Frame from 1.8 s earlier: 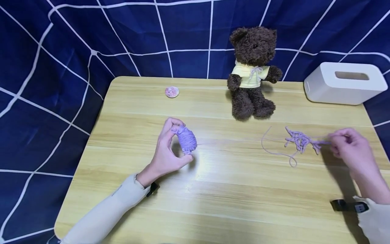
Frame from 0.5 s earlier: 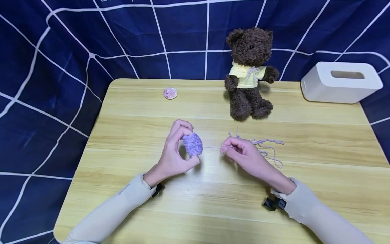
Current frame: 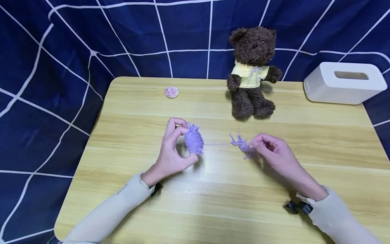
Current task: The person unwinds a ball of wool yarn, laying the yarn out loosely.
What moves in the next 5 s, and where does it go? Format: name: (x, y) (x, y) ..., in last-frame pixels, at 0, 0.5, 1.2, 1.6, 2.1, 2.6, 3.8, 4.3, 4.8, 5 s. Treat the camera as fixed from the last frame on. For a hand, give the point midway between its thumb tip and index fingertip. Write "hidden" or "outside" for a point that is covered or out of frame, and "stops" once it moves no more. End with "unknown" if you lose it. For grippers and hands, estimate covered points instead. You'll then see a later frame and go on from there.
ball of purple yarn: (194, 141) (187, 139) (176, 125) (186, 133) (194, 140) (202, 143) (188, 141) (180, 138) stops
left hand: (200, 145) (194, 143) (184, 132) (194, 137) (202, 145) (210, 148) (201, 138) (195, 137) stops
right hand: (259, 146) (286, 143) (305, 146) (284, 151) (247, 141) (212, 155) (236, 157) (279, 140) (323, 128) (327, 128)

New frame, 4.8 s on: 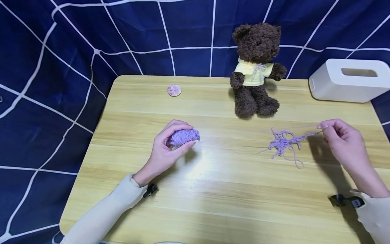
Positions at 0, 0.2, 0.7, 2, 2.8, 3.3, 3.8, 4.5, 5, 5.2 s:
ball of purple yarn: (185, 137) (184, 137) (190, 134) (197, 136) (189, 132) (192, 133) (201, 135) (199, 137) (192, 134) (189, 133)
left hand: (198, 137) (197, 136) (203, 134) (207, 137) (200, 132) (203, 134) (212, 136) (209, 138) (201, 134) (197, 134)
right hand: (328, 127) (333, 128) (288, 127) (288, 135) (369, 128) (309, 128) (224, 138) (265, 137) (300, 126) (324, 119)

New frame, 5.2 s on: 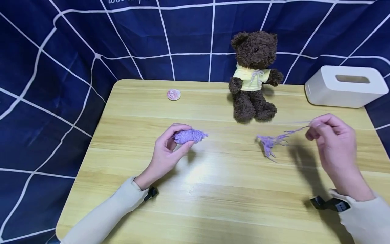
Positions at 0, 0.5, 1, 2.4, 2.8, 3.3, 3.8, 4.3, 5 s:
ball of purple yarn: (189, 136) (188, 133) (185, 133) (194, 137) (193, 137) (188, 135) (184, 131) (192, 132) (196, 133)
left hand: (197, 137) (195, 135) (192, 133) (201, 139) (199, 139) (195, 136) (190, 132) (197, 131) (203, 133)
right hand: (320, 123) (366, 119) (366, 120) (232, 149) (281, 125) (347, 119) (363, 121) (277, 128) (234, 151)

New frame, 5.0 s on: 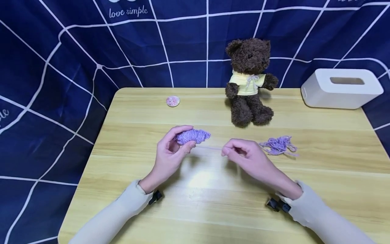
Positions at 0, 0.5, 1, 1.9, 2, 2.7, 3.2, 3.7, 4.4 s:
ball of purple yarn: (193, 136) (198, 142) (199, 145) (184, 142) (184, 141) (184, 140) (180, 139) (185, 140) (195, 141)
left hand: (199, 136) (198, 144) (200, 144) (199, 134) (199, 137) (195, 138) (192, 136) (196, 139) (207, 141)
right hand: (231, 153) (265, 141) (249, 140) (248, 137) (258, 134) (333, 121) (382, 119) (303, 124) (222, 146)

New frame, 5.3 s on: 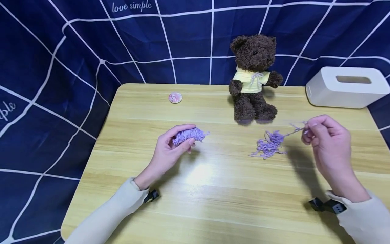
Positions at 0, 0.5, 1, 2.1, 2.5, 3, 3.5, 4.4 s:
ball of purple yarn: (188, 136) (185, 135) (184, 133) (199, 135) (196, 138) (193, 137) (189, 141) (179, 134)
left hand: (199, 135) (195, 133) (193, 132) (208, 134) (205, 136) (202, 137) (198, 140) (191, 134)
right hand: (316, 124) (365, 121) (334, 125) (221, 146) (250, 140) (310, 121) (345, 117) unknown

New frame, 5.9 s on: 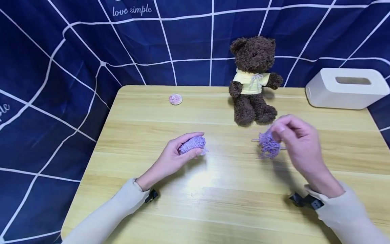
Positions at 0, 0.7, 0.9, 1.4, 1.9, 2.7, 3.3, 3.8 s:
ball of purple yarn: (193, 144) (187, 143) (187, 142) (187, 139) (191, 139) (194, 138) (188, 138) (188, 136)
left hand: (207, 142) (200, 144) (199, 143) (198, 139) (199, 139) (201, 138) (194, 138) (195, 136)
right hand: (281, 128) (379, 110) outside (346, 115) (276, 127) (275, 134) (341, 116) (322, 123)

